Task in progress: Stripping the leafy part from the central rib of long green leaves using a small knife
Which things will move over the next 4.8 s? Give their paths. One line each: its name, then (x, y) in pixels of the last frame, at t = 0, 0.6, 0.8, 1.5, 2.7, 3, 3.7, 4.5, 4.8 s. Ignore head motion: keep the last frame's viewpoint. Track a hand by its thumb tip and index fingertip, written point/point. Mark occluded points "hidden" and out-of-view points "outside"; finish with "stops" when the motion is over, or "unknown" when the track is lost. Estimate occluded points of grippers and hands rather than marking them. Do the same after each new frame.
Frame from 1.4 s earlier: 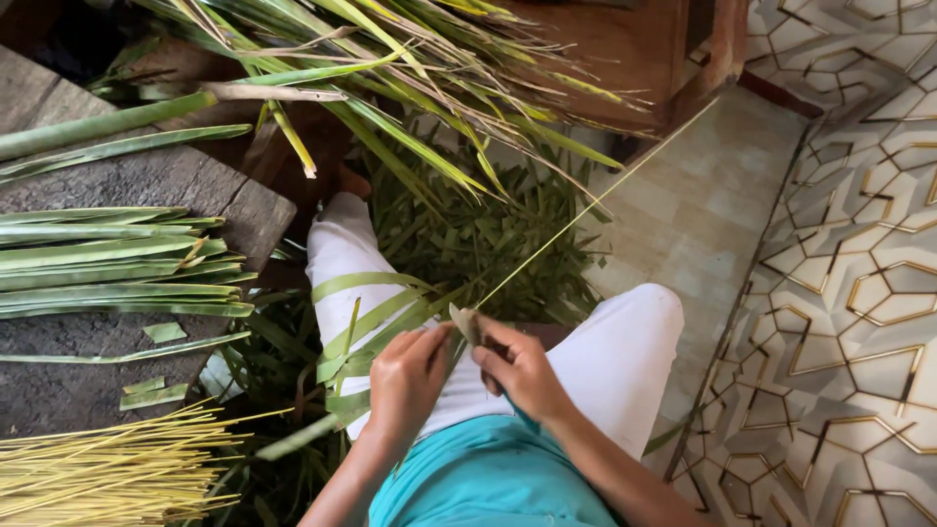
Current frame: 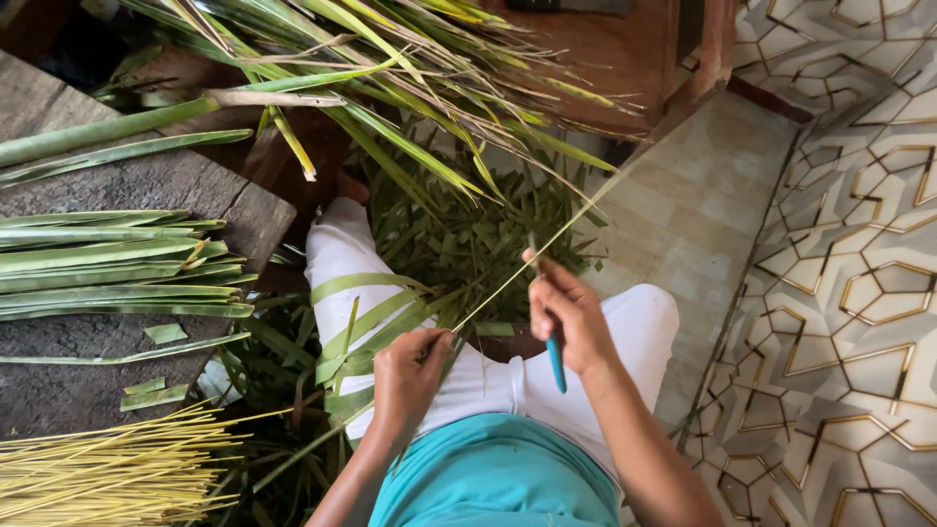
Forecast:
small knife with blue handle: (549, 316) (551, 315) (571, 307) (555, 314) (561, 309) (551, 329) (524, 350) (498, 364) (500, 357)
thin yellow-green leaf rib: (527, 263) (527, 261) (532, 258) (532, 270) (534, 265) (541, 263) (544, 248) (566, 236) (559, 224)
left hand: (447, 340)/(450, 338) (455, 351)/(459, 358) (444, 355)/(450, 357) (450, 353)/(450, 349) (442, 350)/(448, 339) (447, 352)/(449, 344) (467, 344)/(475, 359) (456, 335)/(465, 325) (456, 334)/(465, 323)
right hand: (537, 289)/(526, 258) (534, 289)/(521, 262) (555, 272)/(545, 242) (538, 288)/(530, 255) (546, 281)/(534, 258) (531, 301)/(519, 274) (502, 331)/(487, 297) (481, 346)/(472, 316) (484, 334)/(477, 311)

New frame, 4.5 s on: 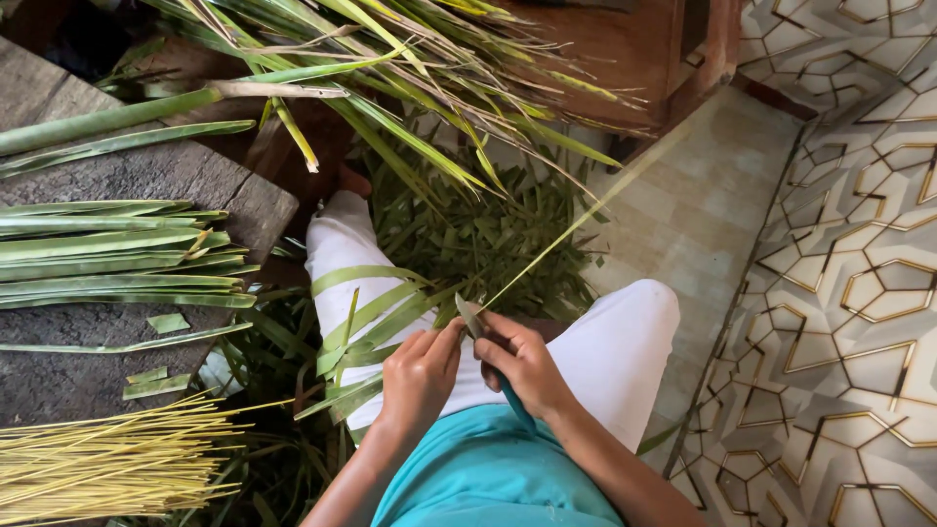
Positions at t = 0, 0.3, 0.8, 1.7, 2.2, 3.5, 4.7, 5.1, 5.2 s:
small knife with blue handle: (495, 363) (496, 356) (525, 335) (519, 350) (502, 354) (510, 360) (515, 349) (552, 311) (545, 317)
thin yellow-green leaf rib: (564, 236) (556, 224) (564, 227) (540, 248) (570, 225) (593, 225) (581, 194) (591, 203) (580, 198)
left hand: (452, 334)/(462, 324) (452, 333)/(462, 322) (453, 333)/(455, 320) (448, 341)/(458, 331) (458, 334)/(464, 322) (462, 339)/(465, 333) (469, 344)/(479, 327) (449, 369)/(459, 359) (456, 367)/(465, 354)
right hand: (477, 345)/(469, 315) (481, 333)/(474, 310) (506, 300)/(495, 294) (499, 317)/(489, 292) (487, 331)/(478, 303) (491, 338)/(477, 312) (498, 325)/(485, 295) (544, 285)/(531, 254) (535, 291)/(521, 263)

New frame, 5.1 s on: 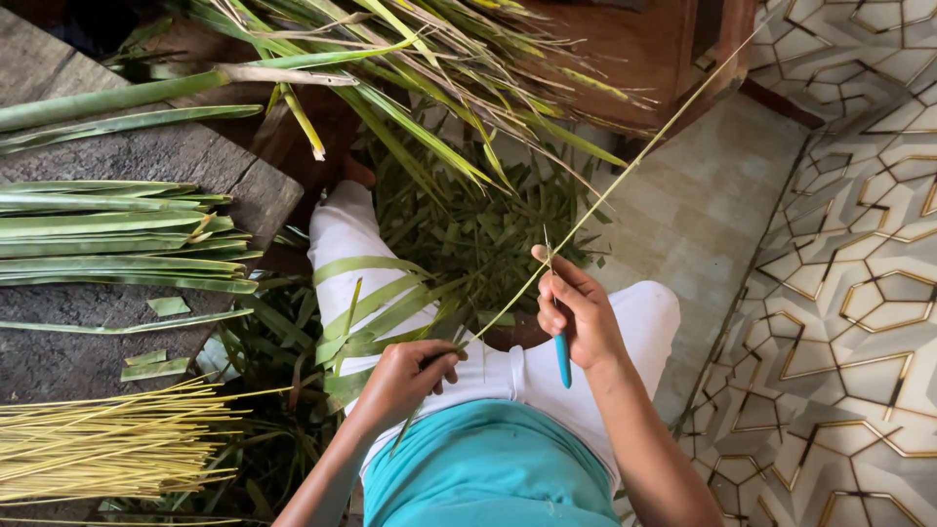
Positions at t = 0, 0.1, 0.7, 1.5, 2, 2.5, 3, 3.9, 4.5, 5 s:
small knife with blue handle: (556, 307) (549, 313) (520, 337) (512, 358) (512, 357) (561, 312) (568, 306) (523, 353) (543, 320) (497, 363)
thin yellow-green leaf rib: (600, 201) (589, 195) (558, 177) (567, 168) (565, 179) (590, 206) (600, 213) (570, 205) (594, 184) (618, 202)
left hand: (451, 361)/(461, 352) (458, 359)/(467, 347) (471, 336)/(481, 328) (469, 333)/(479, 325) (468, 338)/(478, 329) (457, 347)/(462, 333) (453, 349)/(456, 335) (465, 345)/(473, 333) (456, 336)/(468, 333) (465, 323)/(461, 337)
right hand: (550, 281)/(537, 250) (540, 287)/(528, 258) (505, 310)/(499, 284) (494, 332)/(481, 304) (491, 334)/(479, 304) (554, 276)/(540, 259) (560, 278)/(548, 254) (501, 321)/(490, 312) (532, 293)/(520, 262) (482, 343)/(471, 312)

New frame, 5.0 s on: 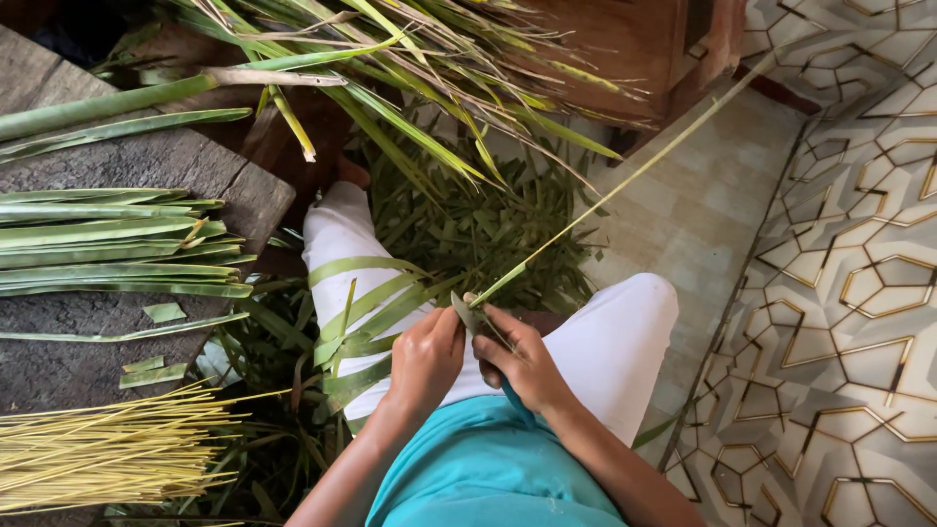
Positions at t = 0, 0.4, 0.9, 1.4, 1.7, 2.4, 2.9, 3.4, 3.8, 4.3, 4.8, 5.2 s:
small knife with blue handle: (492, 360) (499, 344) (523, 331) (521, 331) (558, 303) (543, 331) (578, 304) (521, 358) (535, 347) (556, 319) (555, 331) (515, 350)
thin yellow-green leaf rib: (609, 195) (599, 191) (582, 166) (569, 167) (581, 171) (585, 175) (621, 182) (587, 168) (582, 179) (593, 173) (467, 293) (403, 348)
left hand: (459, 322)/(455, 336) (463, 317)/(470, 315) (467, 320)/(468, 320) (478, 327)/(481, 335) (466, 336)/(472, 354) (472, 331)/(481, 335) (463, 340)/(468, 339) (469, 328)/(481, 348) (461, 337)/(473, 357) (466, 352)/(474, 324) (463, 291)/(472, 293) (477, 310)/(475, 292)
right hand: (476, 341)/(465, 310) (483, 320)/(486, 339) (505, 308)/(499, 288) (510, 303)/(501, 279) (547, 272)/(537, 249) (517, 305)/(511, 296) (569, 271)/(556, 242) (505, 336)/(486, 306) (514, 318)/(501, 286) (539, 286)/(527, 261) (540, 300)/(526, 283) (506, 320)/(495, 292)

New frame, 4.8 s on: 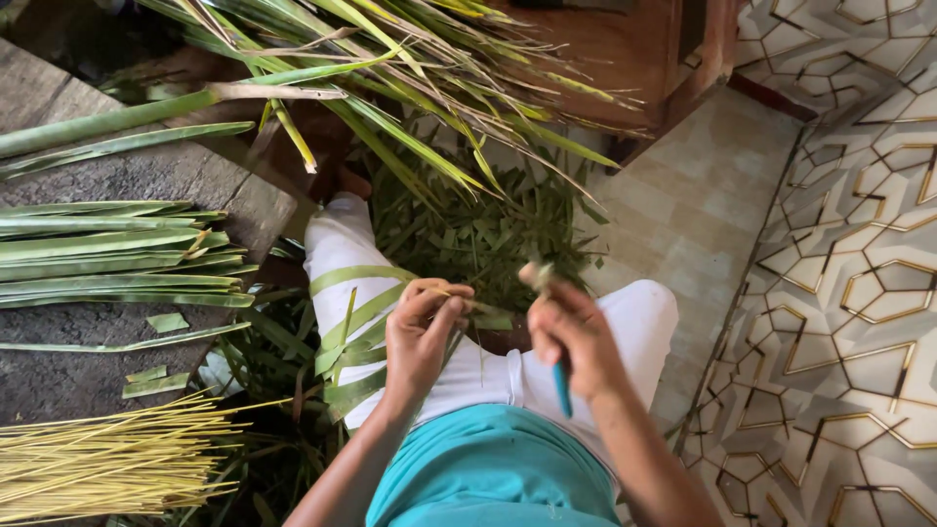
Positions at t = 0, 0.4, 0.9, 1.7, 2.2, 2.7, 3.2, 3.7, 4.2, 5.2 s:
small knife with blue handle: (553, 337) (514, 356) (520, 359) (527, 309) (534, 313) (534, 311) (523, 347) (518, 352) (540, 340) (546, 332)
thin yellow-green leaf rib: (466, 300) (403, 355) (485, 316) (467, 330) (463, 315) (475, 327) (480, 318) (472, 317) (461, 323) hidden
left hand: (462, 298)/(471, 300) (476, 316)/(474, 299) (482, 331)/(486, 314) (462, 339)/(473, 337) (459, 317)/(470, 321) (473, 326)/(482, 340) (475, 319)/(485, 332) (473, 323)/(478, 324) (462, 329)/(466, 325) (205, 377)/(221, 366)
right hand: (538, 306)/(524, 290) (504, 326)/(494, 299) (504, 334)/(496, 311) (513, 284)/(510, 258) (519, 290)/(515, 268) (520, 281)/(512, 255) (508, 322)/(499, 294) (493, 325)/(486, 302) (513, 305)/(505, 314) (536, 297)/(521, 281)

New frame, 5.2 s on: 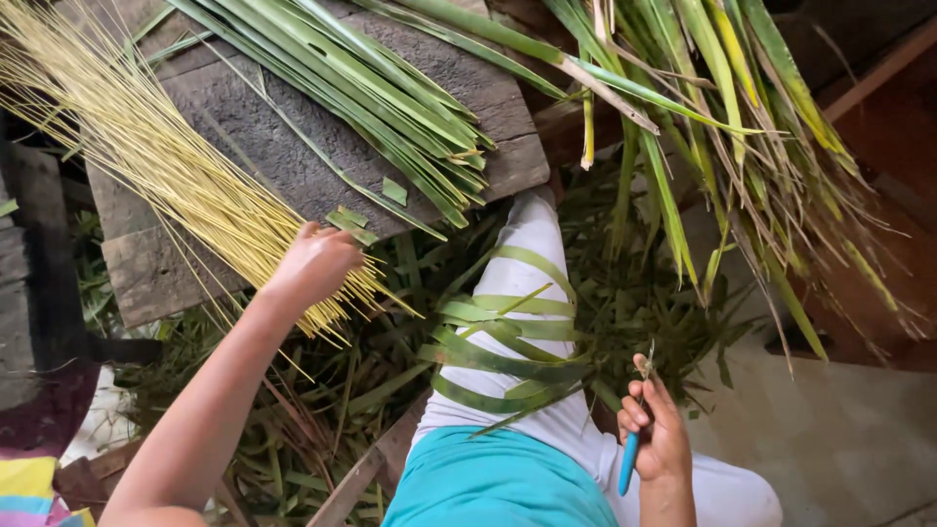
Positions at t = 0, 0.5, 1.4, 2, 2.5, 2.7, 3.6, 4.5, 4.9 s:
small knife with blue handle: (637, 419) (621, 403) (604, 418) (606, 419) (610, 427) (607, 430) (622, 428) (637, 419) (655, 415)
long narrow green leaf: (300, 135) (300, 135) (288, 96) (734, 201) (859, 282) (849, 305) (872, 310) (843, 312) (843, 332)
left hand: (351, 268)/(365, 268) (373, 233)/(355, 232) (409, 200)/(356, 151) (604, 327)/(598, 266) (602, 372)/(605, 380) (597, 378)/(595, 391) (609, 379)/(601, 398) (610, 382)/(617, 384) (599, 391)/(606, 380)
right hand: (648, 382)/(638, 359) (628, 367)/(618, 341) (611, 380)/(603, 355) (613, 384)/(605, 359) (613, 399)/(615, 367) (601, 401)/(602, 376) (620, 395)/(613, 388) (640, 386)/(638, 368) (658, 377)/(649, 365)

